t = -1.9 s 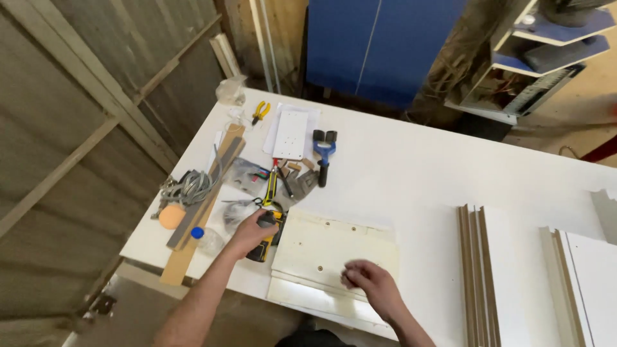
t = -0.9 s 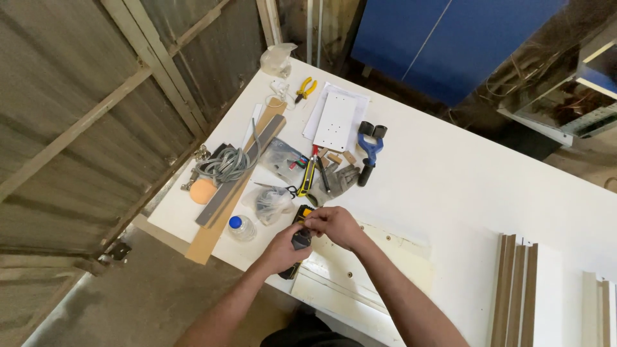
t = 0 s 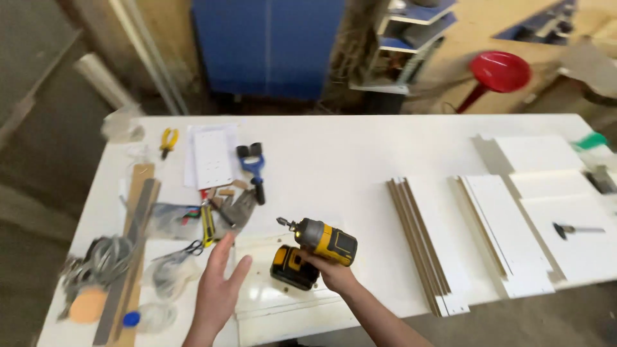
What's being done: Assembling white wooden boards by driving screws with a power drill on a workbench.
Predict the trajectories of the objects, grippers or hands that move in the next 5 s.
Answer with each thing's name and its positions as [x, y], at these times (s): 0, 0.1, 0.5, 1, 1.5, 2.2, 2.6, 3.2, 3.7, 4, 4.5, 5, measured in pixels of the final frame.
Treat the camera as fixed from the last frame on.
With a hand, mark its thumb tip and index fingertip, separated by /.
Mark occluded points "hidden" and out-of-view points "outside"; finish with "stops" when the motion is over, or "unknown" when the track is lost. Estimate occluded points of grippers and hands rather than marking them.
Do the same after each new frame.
yellow and black cordless drill: [316, 251] [343, 254] [414, 284] outside [524, 323] [485, 225] stops
cream stepped board jig: [289, 299] [289, 299] [289, 299] [284, 277] [281, 262] [260, 279] stops
pair of plain narrow white boards: [432, 234] [432, 234] [432, 234] [432, 234] [432, 234] [432, 234] [432, 234] [436, 233] [381, 227] [339, 220] [331, 216] [338, 207]
stack of grooved narrow white boards: [415, 251] [415, 251] [415, 251] [415, 251] [415, 251] [415, 251] [415, 251] [415, 251] [415, 251] [415, 251] [415, 251] [434, 245]
left hand: [248, 259]/[230, 235] [252, 264]/[239, 246] [331, 268]/[317, 245] [378, 303]/[368, 298] [346, 288]/[346, 276] [328, 280]/[323, 276] [340, 281]/[334, 279] [444, 233]/[417, 237] [379, 225]/[359, 223] [335, 220]/[318, 218] [326, 218]/[309, 218] [450, 280]/[430, 268]
right hand: [301, 253]/[304, 240] [329, 254]/[332, 252] [398, 281]/[401, 287] outside [511, 318]/[512, 313] [473, 225]/[476, 222] [481, 236]/[485, 229] [446, 270]/[448, 251] [433, 272]/[450, 251] [431, 271]/[447, 248] [429, 267]/[445, 246] [457, 263]/[446, 252]

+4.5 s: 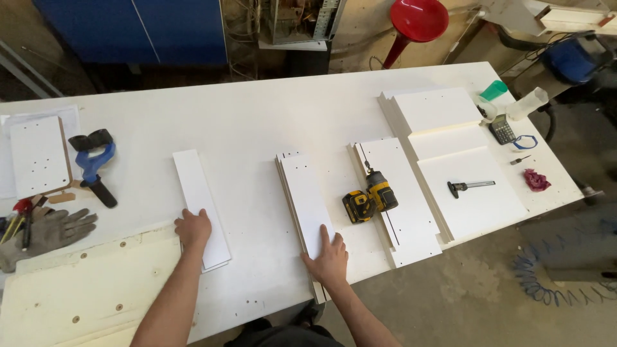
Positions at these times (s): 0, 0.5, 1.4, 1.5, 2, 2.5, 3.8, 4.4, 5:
yellow and black cordless drill: [372, 198] [372, 198] [372, 198] [372, 198] [372, 198] [370, 196] [390, 239] [330, 189] [328, 191]
stack of grooved narrow white boards: [304, 226] [307, 230] [230, 211] [221, 197] stops
grooved white board with four holes: [310, 218] [313, 221] [219, 188] [218, 189] [234, 174] [322, 186] [320, 236] stops
left hand: [201, 211]/[184, 212] [323, 264]/[311, 251] [234, 199]/[199, 190] [244, 187]/[197, 177] [234, 176]/[236, 162] [301, 186]/[329, 168] [317, 232]/[302, 224] [328, 247]/[318, 225] [327, 247]/[318, 225]
right hand: [303, 254]/[323, 227] [327, 246]/[326, 233] [268, 217]/[266, 219] [294, 243]/[288, 239] [342, 277]/[338, 276] [371, 216]/[382, 197] [376, 238]/[383, 241] [320, 192]/[326, 196] [318, 192]/[324, 196]

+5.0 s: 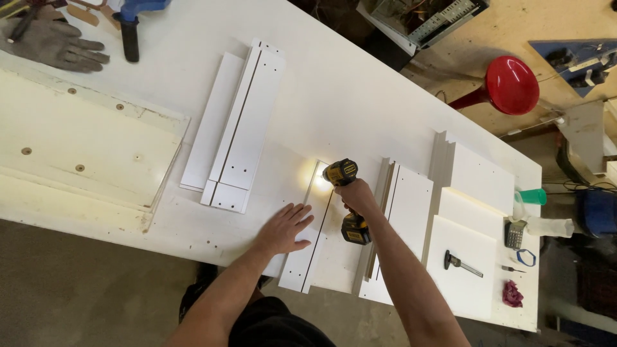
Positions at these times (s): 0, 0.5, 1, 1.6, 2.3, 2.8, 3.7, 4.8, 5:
yellow and black cordless drill: [348, 195] [352, 194] [349, 195] [357, 196] [357, 198] [357, 198] [352, 194] [362, 195] [360, 196]
right hand: [338, 190]/[342, 197] [344, 188]/[347, 196] [340, 190]/[344, 199] [347, 190]/[352, 199] [348, 193]/[350, 201] [348, 194]/[350, 202] [342, 191]/[346, 199] [353, 190]/[356, 198] [350, 193]/[353, 200]

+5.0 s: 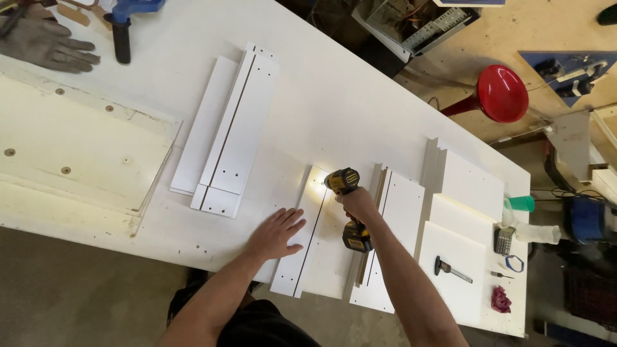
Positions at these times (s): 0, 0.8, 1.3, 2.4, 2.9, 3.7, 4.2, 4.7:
yellow and black cordless drill: [350, 202] [350, 201] [352, 200] [343, 196] [350, 200] [351, 201] [351, 202] [346, 271]
grooved white board with four holes: [300, 230] [301, 230] [301, 229] [300, 228] [302, 228] [304, 229] [305, 228] [321, 196]
left hand: [302, 246]/[306, 221] [303, 248]/[306, 222] [303, 246]/[306, 221] [303, 247]/[308, 221] [304, 244]/[308, 218] [305, 245]/[307, 221] [305, 245]/[308, 221] [316, 218]/[321, 189]
right hand: [340, 199]/[343, 207] [338, 198]/[343, 206] [342, 195]/[347, 203] [332, 191]/[335, 200] [339, 197]/[342, 205] [341, 195]/[344, 204] [340, 196]/[343, 204] [335, 264]/[337, 271]

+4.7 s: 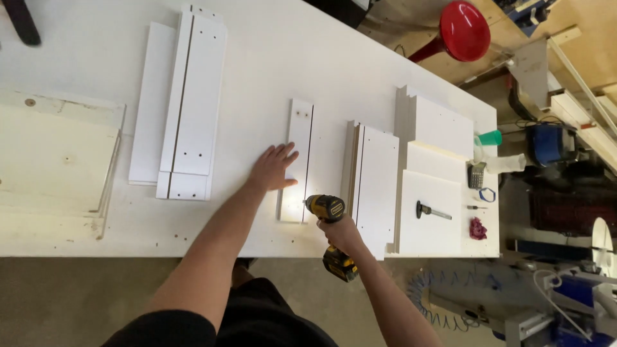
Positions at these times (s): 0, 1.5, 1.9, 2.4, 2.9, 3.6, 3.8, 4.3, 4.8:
yellow and black cordless drill: [333, 229] [337, 242] [338, 245] [331, 246] [330, 242] [334, 242] [333, 235] [346, 235] [358, 167]
left hand: [297, 184]/[297, 154] [339, 209]/[334, 209] [341, 209]/[335, 209] [331, 207]/[327, 206] [329, 206]/[324, 206] [335, 206]/[330, 207] [344, 188]/[343, 188] [256, 225]/[256, 208] [250, 233]/[249, 218]
right hand: [321, 224]/[324, 231] [319, 220]/[321, 230] [321, 224]/[326, 234] [316, 225]/[320, 236] [312, 219]/[318, 231] [316, 236]/[325, 236] [321, 226]/[325, 235] [332, 222]/[334, 233] [344, 163]/[353, 162]

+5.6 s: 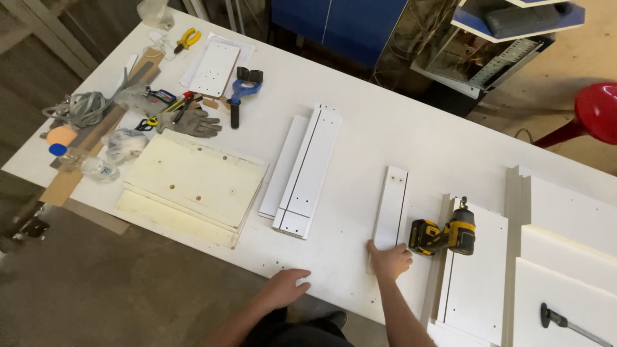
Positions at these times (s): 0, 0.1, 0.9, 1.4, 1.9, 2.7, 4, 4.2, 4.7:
grooved white board with four holes: [391, 216] [392, 213] [378, 177] [443, 300] [454, 346] outside [435, 300] [422, 284] [381, 250]
left hand: [309, 284]/[309, 272] [316, 274]/[317, 263] [347, 178]/[424, 153] [413, 257]/[506, 277] [450, 278]/[518, 316] [402, 338]/outside [412, 284]/[408, 252] [409, 275]/[399, 249] [376, 229]/[363, 224]
right hand: [369, 242]/[401, 247] [373, 245]/[405, 245] outside/[379, 336] outside outside [573, 312]/outside [420, 330]/[409, 297] [413, 313]/[403, 294] [370, 305]/[368, 288]

